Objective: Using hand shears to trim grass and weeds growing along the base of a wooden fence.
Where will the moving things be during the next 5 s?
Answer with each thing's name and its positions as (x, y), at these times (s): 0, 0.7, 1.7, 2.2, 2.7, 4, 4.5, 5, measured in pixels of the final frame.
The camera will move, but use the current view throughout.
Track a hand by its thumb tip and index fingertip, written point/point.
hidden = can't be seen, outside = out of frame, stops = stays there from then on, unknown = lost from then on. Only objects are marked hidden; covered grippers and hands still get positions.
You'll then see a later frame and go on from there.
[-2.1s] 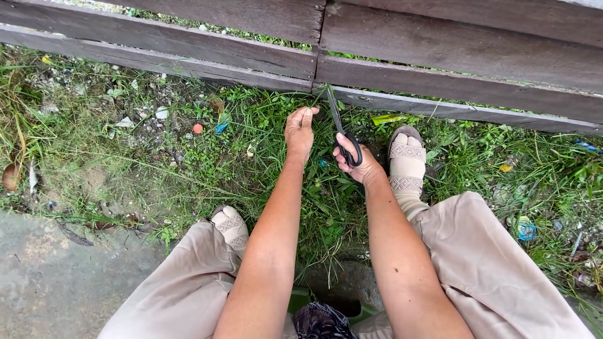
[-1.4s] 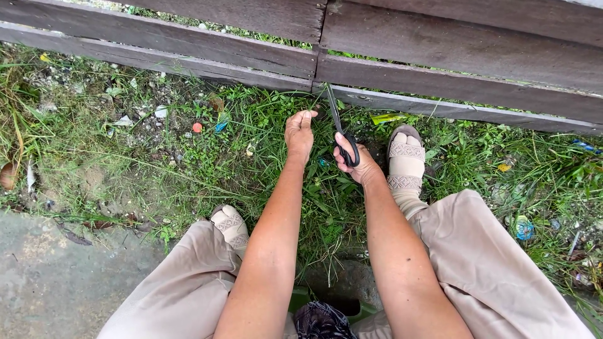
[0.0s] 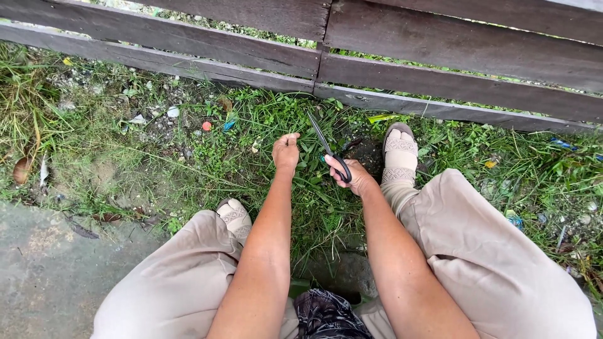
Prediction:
black-handled scissors: (329, 152) (345, 154) (352, 124) (338, 134) (348, 124) (332, 133) (325, 134) (323, 134)
left hand: (293, 137)/(298, 135) (294, 140)/(277, 132) (295, 125)/(292, 121) (300, 121)/(297, 118) (298, 119)/(295, 116) (293, 119)/(289, 117) (290, 121)/(286, 117) (296, 123)/(290, 121)
right hand: (324, 156)/(330, 173) (338, 157)/(341, 175) (339, 123)/(347, 141) (329, 141)/(341, 153) (336, 128)/(345, 144) (321, 138)/(331, 151) (316, 139)/(328, 152) (314, 140)/(327, 151)

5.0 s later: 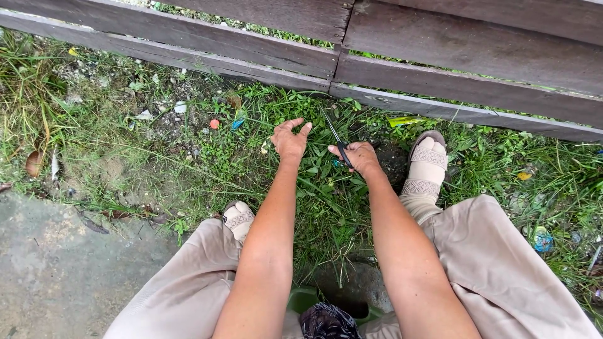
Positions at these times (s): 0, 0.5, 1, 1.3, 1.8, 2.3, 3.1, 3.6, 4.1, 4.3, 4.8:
black-handled scissors: (337, 140) (337, 140) (335, 141) (331, 138) (331, 140) (323, 135) (327, 160) (331, 167) (326, 178) (336, 159) (342, 155)
left hand: (309, 125)/(302, 122) (302, 123)/(301, 124) (297, 122)/(298, 122) (300, 124)/(298, 125) (299, 124)/(298, 124) (298, 127)/(297, 126) (288, 143)/(287, 143) (279, 151)/(276, 148) (279, 152)/(275, 148) (282, 151)/(276, 146) (282, 147)/(277, 141)
right hand: (327, 147)/(341, 158) (327, 148)/(340, 159) (328, 146)/(334, 165) (321, 141)/(328, 160) (323, 142)/(328, 164) (318, 134)/(324, 156) (319, 164)/(329, 182) (319, 171)/(331, 186) (315, 184)/(330, 196) (327, 165)/(337, 180) (330, 157)/(337, 173)

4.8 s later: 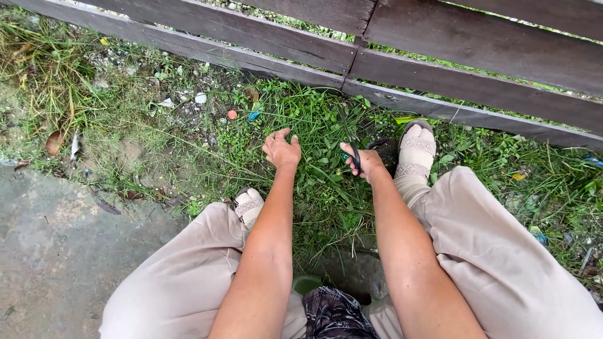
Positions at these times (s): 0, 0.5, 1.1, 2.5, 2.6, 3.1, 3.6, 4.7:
black-handled scissors: (351, 144) (349, 130) (343, 125) (334, 127) (333, 128) (330, 145) (336, 143) (335, 159)
left hand: (294, 137)/(290, 132) (295, 127)/(291, 122) (294, 114)/(290, 109) (295, 114)/(291, 110) (296, 114)/(292, 111) (294, 130)/(293, 129) (280, 152)/(281, 147) (305, 143)/(306, 142)
right hand: (340, 145)/(346, 162) (340, 131)/(343, 150) (333, 125)/(336, 143) (326, 133)/(331, 147) (323, 135)/(329, 147) (320, 149)/(331, 162) (328, 149)/(334, 164) (329, 166)/(336, 180)

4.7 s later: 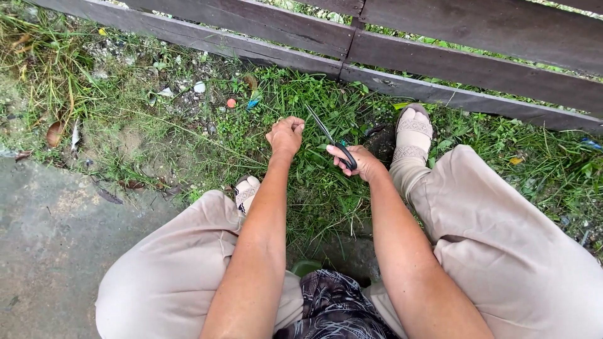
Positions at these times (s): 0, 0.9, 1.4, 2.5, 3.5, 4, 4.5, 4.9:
black-handled scissors: (333, 141) (336, 138) (344, 135) (334, 140) (332, 131) (339, 129) (329, 128) (337, 132)
left hand: (303, 128)/(304, 126) (302, 122)/(304, 119) (305, 122)/(306, 119) (310, 121)/(309, 111) (291, 113)/(288, 117) (280, 120)/(277, 117) (286, 120)/(281, 115) (295, 123)/(291, 118)
right hand: (326, 148)/(334, 162) (332, 143)/(338, 160) (340, 136)/(339, 159) (328, 143)/(334, 163) (325, 132)/(329, 155) (325, 125)/(337, 146) (320, 133)/(334, 147) (326, 136)/(339, 151)

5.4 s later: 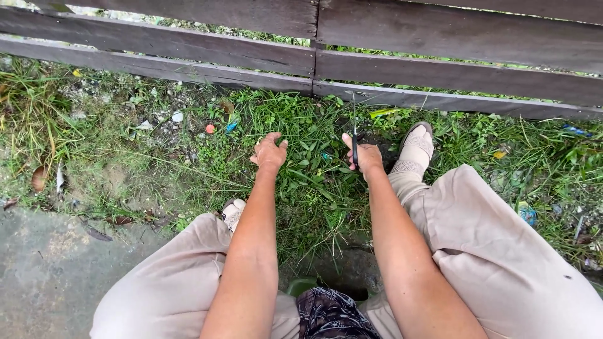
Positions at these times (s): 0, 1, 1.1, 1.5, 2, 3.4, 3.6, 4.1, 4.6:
black-handled scissors: (354, 137) (343, 144) (352, 140) (358, 143) (357, 146) (353, 141) (352, 139) (351, 140) (350, 143)
left hand: (284, 142)/(280, 137) (297, 138)/(293, 131) (302, 134)/(297, 127) (326, 128)/(320, 122) (327, 134)/(324, 132) (325, 123)/(324, 122) (326, 123)/(325, 122) (325, 125)/(324, 123) (321, 126)/(321, 124)
right hand: (341, 137)/(348, 155) (329, 146)/(341, 162) (341, 143)/(349, 160) (350, 146)/(355, 165) (349, 148)/(354, 167) (350, 156)/(363, 158) (351, 154)/(363, 155) (348, 156)/(361, 158) (350, 158)/(359, 159)

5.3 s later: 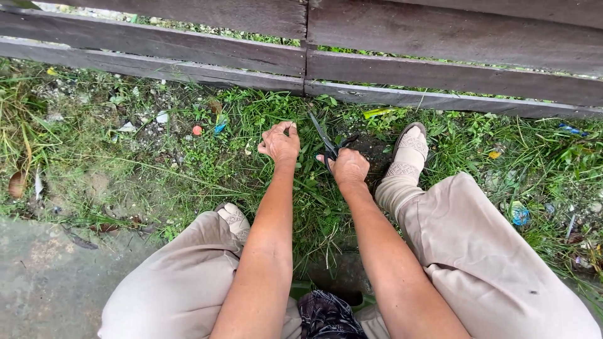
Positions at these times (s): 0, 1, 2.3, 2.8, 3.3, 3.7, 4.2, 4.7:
black-handled scissors: (328, 145) (296, 154) (303, 151) (341, 146) (353, 148) (358, 145) stops
left hand: (292, 128)/(291, 127) (251, 148)/(250, 149) (256, 150)/(249, 147) (281, 138)/(275, 134) (308, 130)/(304, 124) (319, 129)/(313, 122) (337, 126)/(329, 118) (345, 112)/(341, 113)
right hand: (326, 161)/(337, 162) (292, 169)/(308, 170) (290, 163)/(316, 166) (329, 158)/(352, 169) (343, 153)/(360, 168) (352, 156)/(364, 164) (355, 151)/(368, 164) (351, 151)/(369, 163)

